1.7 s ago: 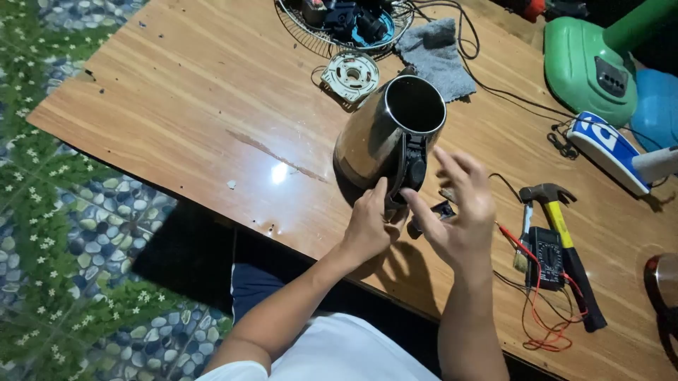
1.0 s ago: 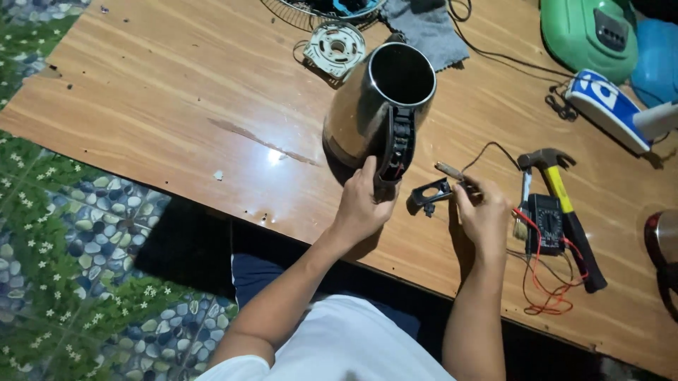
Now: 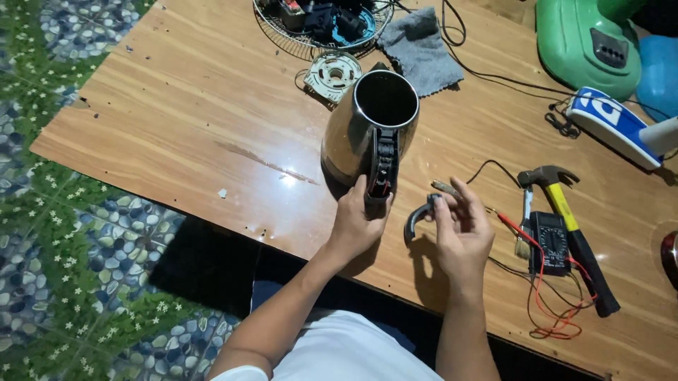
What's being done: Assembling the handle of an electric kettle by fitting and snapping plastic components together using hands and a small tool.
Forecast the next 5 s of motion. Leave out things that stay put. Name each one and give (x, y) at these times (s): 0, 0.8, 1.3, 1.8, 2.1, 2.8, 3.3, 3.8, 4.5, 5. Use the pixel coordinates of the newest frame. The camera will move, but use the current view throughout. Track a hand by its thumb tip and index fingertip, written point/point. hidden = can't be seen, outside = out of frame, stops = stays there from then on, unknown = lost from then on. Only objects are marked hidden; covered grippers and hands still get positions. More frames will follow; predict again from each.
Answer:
small black switch button: (433, 201) (365, 158) (366, 164) (371, 161) (371, 160) (444, 212) (444, 214) (415, 181) (377, 173) (378, 168)
left hand: (395, 197)/(382, 193) (388, 215)/(379, 205) (384, 218)/(378, 208) (380, 217)/(376, 207) (381, 217)/(375, 205) (386, 210)/(377, 205) (386, 211)/(377, 204) (389, 210)/(376, 200) (381, 220)/(377, 200) (385, 221)/(378, 203)
right hand: (442, 202)/(452, 180) (385, 168)/(389, 147) (385, 179)/(392, 158) (384, 175)/(390, 151) (383, 177)/(393, 145) (443, 233)/(453, 215) (444, 219)/(454, 209) (415, 193)/(429, 169) (374, 171)/(387, 160) (372, 169)/(377, 155)

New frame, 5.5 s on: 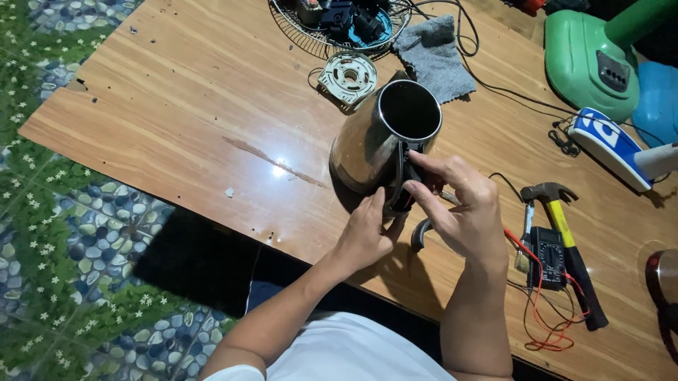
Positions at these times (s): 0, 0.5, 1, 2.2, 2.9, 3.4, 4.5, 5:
stainless steel electric kettle: (385, 142) (383, 142) (387, 143) (392, 132) stops
curved black handle cover: (420, 232) (420, 232) (420, 232) (424, 212) (419, 193) (457, 214) (490, 209) (498, 207)
small black switch button: (412, 171) (414, 172) (416, 176) (446, 164) stops
left hand: (399, 219)/(394, 207) (394, 225)/(389, 201) (396, 226)/(391, 209) (405, 214)/(393, 204) (408, 208)/(396, 196) (379, 223)/(376, 193) (363, 213)/(356, 200) (405, 213)/(395, 181)
right hand: (407, 183)/(409, 156) (413, 184)/(412, 155) (413, 189)/(413, 156) (440, 228)/(443, 205) (415, 195)/(418, 190) (462, 196)/(457, 190) (509, 194)/(471, 174) (517, 194)/(487, 186)

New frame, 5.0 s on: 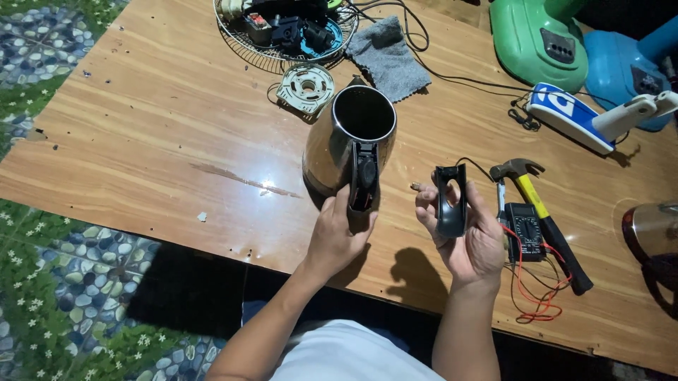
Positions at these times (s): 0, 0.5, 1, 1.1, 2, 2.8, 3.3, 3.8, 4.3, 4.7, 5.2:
curved black handle cover: (451, 201) (455, 196) (454, 198) (454, 200) (402, 185) (394, 181) stops
left hand: (373, 218)/(358, 189) (374, 211)/(364, 196) (374, 211)/(364, 195) (374, 212)/(365, 195) (391, 243)/(371, 203) (368, 259)/(377, 207) (365, 258)/(382, 224) (374, 257)/(383, 222) (368, 262)/(383, 223) (369, 258)/(381, 222) (382, 255)/(383, 222)
right hand: (472, 185)/(443, 181) (482, 182)/(451, 182) (481, 184)/(454, 182) (483, 184)/(452, 181) (392, 175)/(418, 165) (379, 173)/(404, 162) (377, 171)/(401, 166) (379, 169)/(403, 169) (380, 170)/(405, 170) (377, 173)/(398, 176) (378, 174)/(395, 171)

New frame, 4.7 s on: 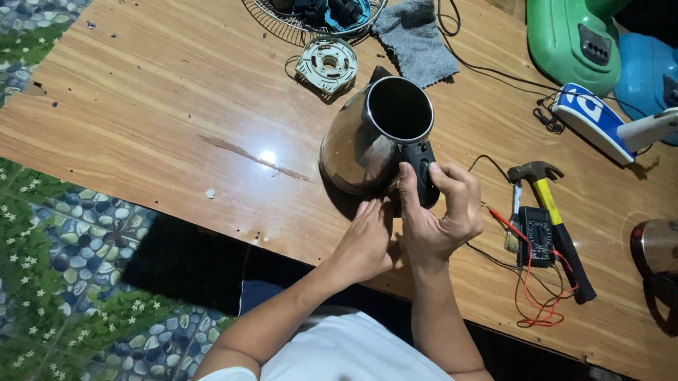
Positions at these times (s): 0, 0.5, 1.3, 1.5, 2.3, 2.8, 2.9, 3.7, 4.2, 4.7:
left hand: (380, 249)/(396, 213) (394, 247)/(399, 213) (398, 248)/(401, 220) (395, 251)/(399, 219) (399, 249)/(398, 199) (399, 243)/(397, 200) (401, 235)/(398, 194) (368, 189)/(366, 173) (421, 130)/(409, 107) (428, 134)/(401, 147)
right hand: (405, 164)/(428, 170) (405, 165)/(425, 163) (412, 175)/(428, 160) (410, 176)/(425, 160) (411, 177)/(420, 162) (412, 165)/(418, 158) (412, 164)/(417, 157) (409, 163)/(426, 158) (409, 182)/(443, 145) (430, 185)/(429, 159)

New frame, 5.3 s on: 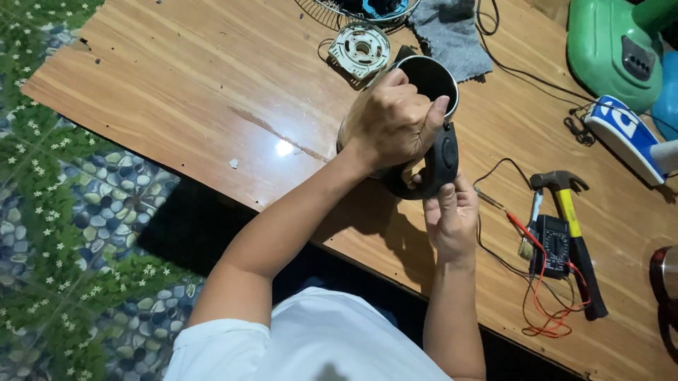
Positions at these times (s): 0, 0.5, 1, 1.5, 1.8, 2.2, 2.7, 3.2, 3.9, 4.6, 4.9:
stainless steel electric kettle: (403, 119) (402, 118) (401, 113) (403, 106) (398, 96) (400, 95) (403, 93) (406, 97) (413, 108) (415, 111) (419, 111)
curved black handle cover: (444, 161) (445, 159) (440, 147) (431, 138) (414, 120) (409, 116) (412, 114) (441, 124) (460, 139) (465, 141) (467, 144)
left hand: (445, 104)/(424, 127) (444, 99)/(421, 125) (419, 167)/(419, 161) (459, 155)/(422, 137) (419, 134)/(406, 124) (415, 130)/(407, 129) (418, 131)/(409, 131) (447, 186)/(435, 143) (466, 187)/(447, 175) (468, 195)/(448, 186) (466, 199)/(442, 188)
right hand: (451, 184)/(438, 168) (447, 183)/(434, 167) (442, 177)/(431, 161) (420, 179)/(423, 175) (459, 165)/(471, 126) (411, 113)/(424, 83) (409, 115)/(437, 71) (424, 130)/(454, 91) (452, 132)/(468, 110) (453, 135)/(465, 115) (459, 145)/(471, 123)

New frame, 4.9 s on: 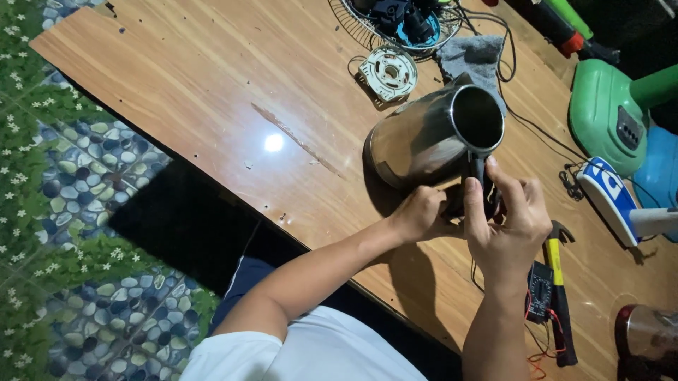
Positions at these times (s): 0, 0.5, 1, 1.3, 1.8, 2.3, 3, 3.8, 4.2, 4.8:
curved black handle cover: (482, 180) (477, 171) (477, 178) (475, 186) (475, 185) (472, 191) (471, 186) (471, 184) (473, 185) (455, 209)
left hand: (461, 229)/(440, 215) (453, 202)/(438, 208) (451, 207)/(432, 214) (454, 208)/(435, 215) (448, 210)/(437, 213) (452, 208)/(435, 213) (454, 213)/(434, 213) (455, 215)/(437, 209) (450, 215)/(435, 210) (478, 216)/(435, 209)
right hand: (474, 179)/(490, 161) (467, 165)/(482, 152) (472, 172)/(490, 157) (467, 178)/(489, 162) (468, 180)/(491, 163) (459, 199)/(492, 170) (462, 188)/(488, 160) (464, 180)/(487, 155) (463, 183)/(491, 159) (522, 205)/(540, 180)

